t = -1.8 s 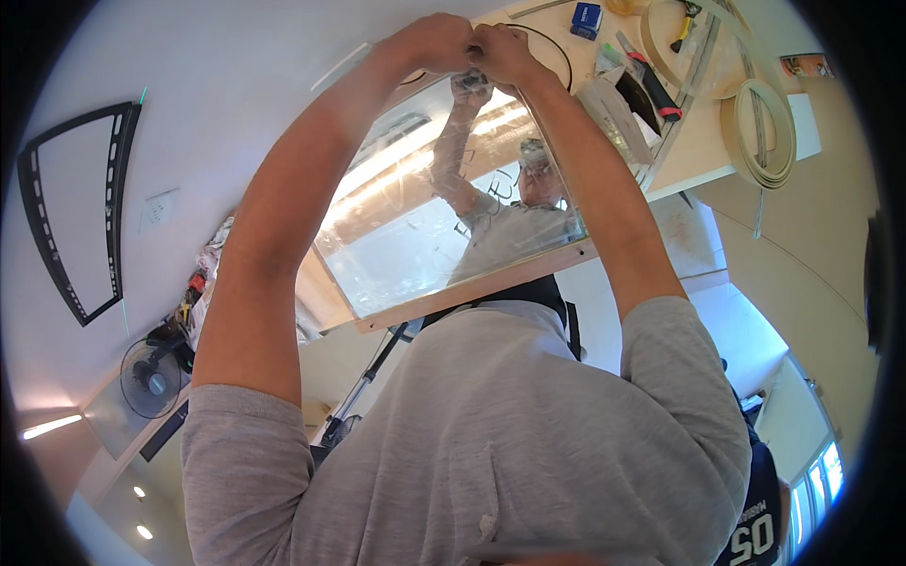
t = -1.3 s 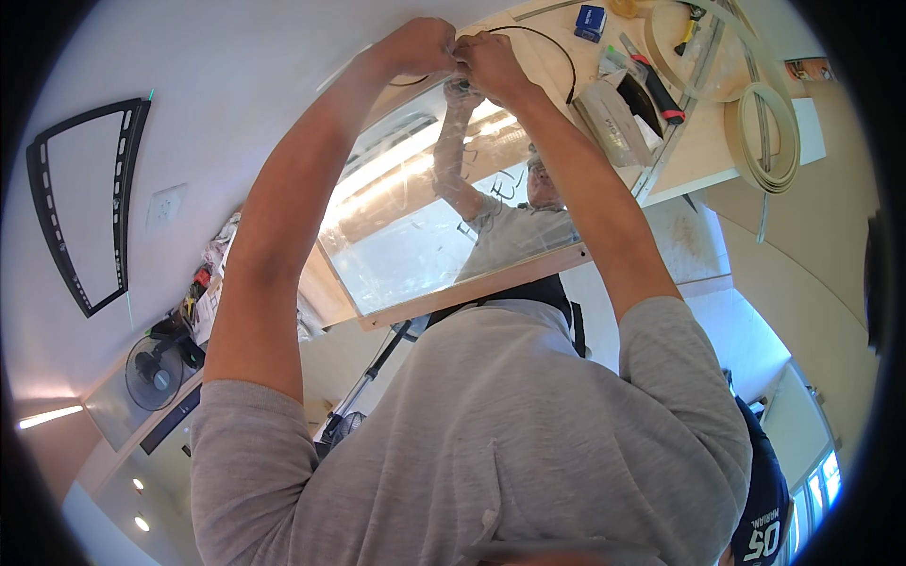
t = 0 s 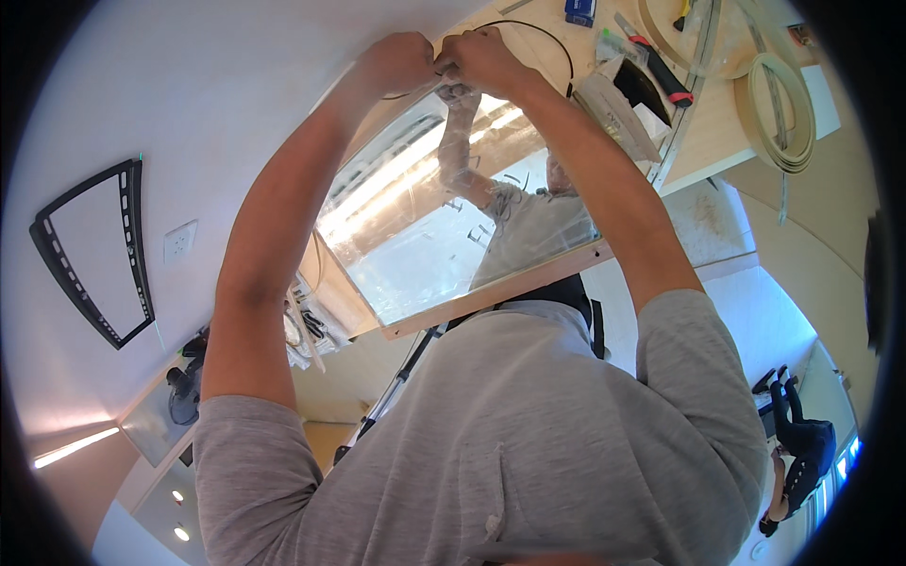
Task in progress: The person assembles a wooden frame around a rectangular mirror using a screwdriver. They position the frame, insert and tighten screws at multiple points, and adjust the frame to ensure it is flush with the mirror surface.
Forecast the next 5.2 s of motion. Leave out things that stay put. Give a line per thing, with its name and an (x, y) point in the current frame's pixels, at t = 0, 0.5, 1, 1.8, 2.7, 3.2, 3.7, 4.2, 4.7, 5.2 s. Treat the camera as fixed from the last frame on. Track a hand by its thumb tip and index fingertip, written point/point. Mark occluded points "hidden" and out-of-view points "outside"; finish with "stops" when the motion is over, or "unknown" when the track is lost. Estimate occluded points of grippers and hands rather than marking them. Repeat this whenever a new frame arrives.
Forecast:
wood-framed rectangular mirror: (456, 215) (457, 213) (456, 211) (456, 199) (458, 202) (463, 205) (458, 204) (446, 192) stops
small screwdriver: hidden (324, 126) (445, 60) hidden (418, 79) (412, 71) (389, 84) (401, 88) (416, 77) (426, 77)
left hand: (422, 75)/(420, 70) (425, 73)/(422, 67) (425, 71)/(422, 69) (433, 69)/(426, 68) (410, 86)/(415, 77) (411, 78)/(408, 71) (415, 72)/(409, 78) (415, 77)/(404, 83) (416, 82)/(411, 80) (404, 85)/(407, 74)
right hand: (451, 73)/(440, 71) (447, 69)/(439, 70) (456, 58)/(444, 50) (491, 43)/(485, 36) (431, 116)/(427, 95) (428, 85)/(423, 80) (420, 90)/(417, 89) (471, 50)/(472, 35) stops

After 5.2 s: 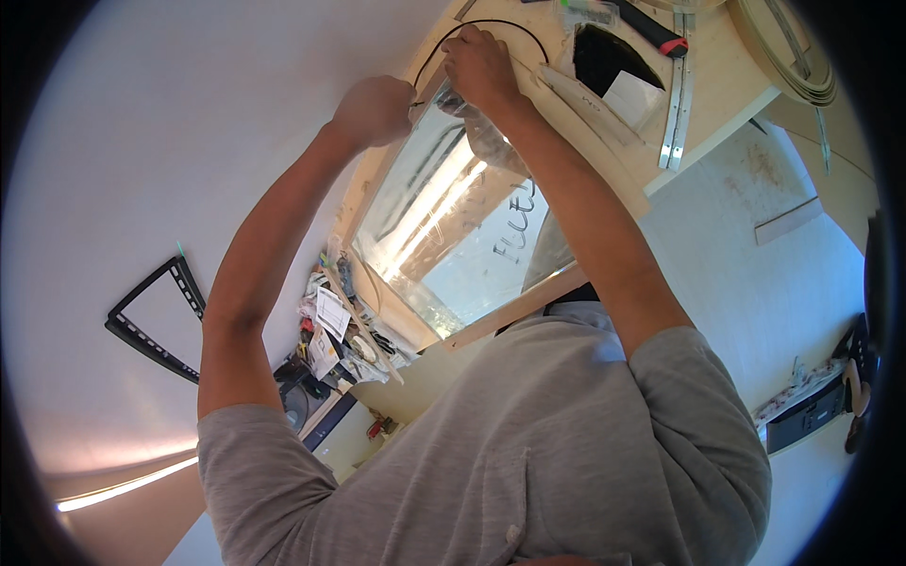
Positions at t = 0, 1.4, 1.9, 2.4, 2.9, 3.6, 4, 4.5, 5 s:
small screwdriver: (413, 105) (409, 107) (392, 122) (391, 121) (396, 120) (393, 125) (413, 103) stops
left hand: (395, 120)/(395, 108) (407, 109)/(403, 108) (406, 110)/(407, 113) (407, 105)/(403, 114) (408, 110)/(407, 108) (410, 111)/(406, 118) (409, 118)/(402, 106) (403, 123)/(407, 105) (397, 122)/(410, 104)
right hand: (449, 62)/(445, 46) (447, 68)/(439, 68) stops

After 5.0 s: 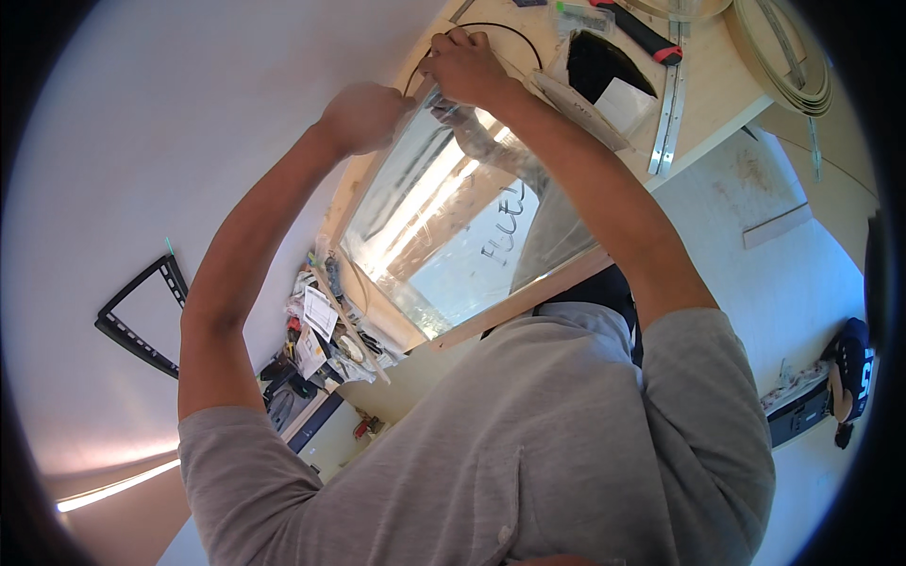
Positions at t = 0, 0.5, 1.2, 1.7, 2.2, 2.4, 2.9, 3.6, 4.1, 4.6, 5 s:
small screwdriver: (406, 106) (406, 106) (393, 116) (384, 124) (388, 122) (389, 121) (394, 122) (389, 124) (388, 124) (400, 102) (395, 109)
left hand: (388, 123)/(402, 106) (397, 120)/(398, 110) (386, 118)/(400, 102) (402, 110)/(404, 106) (400, 118)/(410, 97) (406, 111)/(403, 111) (401, 112)/(405, 109) (406, 112)/(402, 113) (403, 116)/(403, 111) (401, 112)/(402, 106) (396, 117)/(400, 105)
right hand: (439, 74)/(428, 74) (438, 75)/(426, 73) (439, 74)/(428, 74) (424, 86)/(421, 90) stops

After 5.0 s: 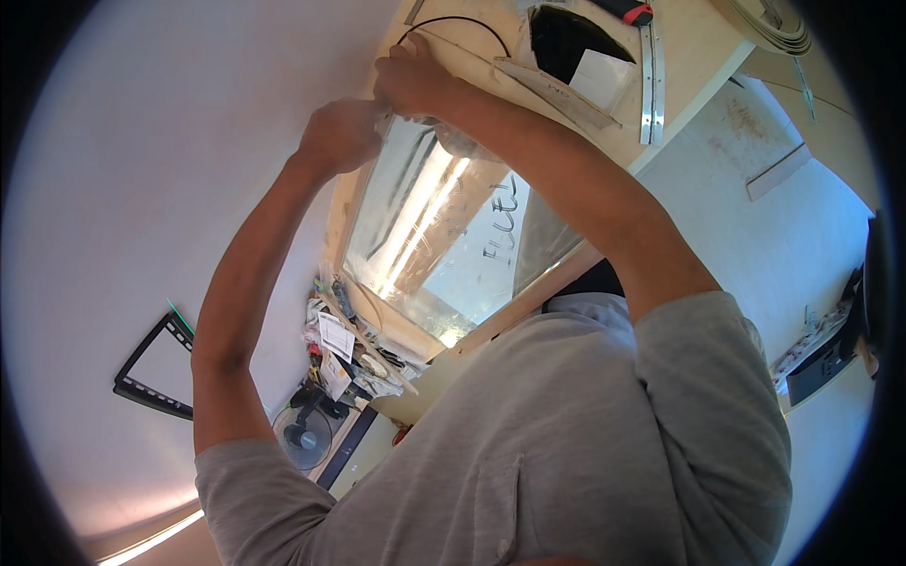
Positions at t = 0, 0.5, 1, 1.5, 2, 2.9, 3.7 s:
wood-framed rectangular mirror: (453, 226) (454, 226) (453, 226) (453, 223) (451, 227) (452, 230) (472, 215)
small screwdriver: (368, 125) (364, 135) (360, 145) hidden hidden hidden (343, 229)
left hand: (371, 133)/(373, 119) (377, 128)/(373, 122) (379, 127)/(375, 125) (367, 139)/(375, 118) (379, 125)/(369, 132) (368, 140)/(376, 125) (354, 224)/(343, 215)
right hand: (397, 101)/(394, 100) (397, 98)/(395, 96) (393, 98)/(391, 94) (393, 104)/(389, 93) (392, 98)/(390, 98) (391, 104)/(389, 100) (410, 81)/(402, 78)

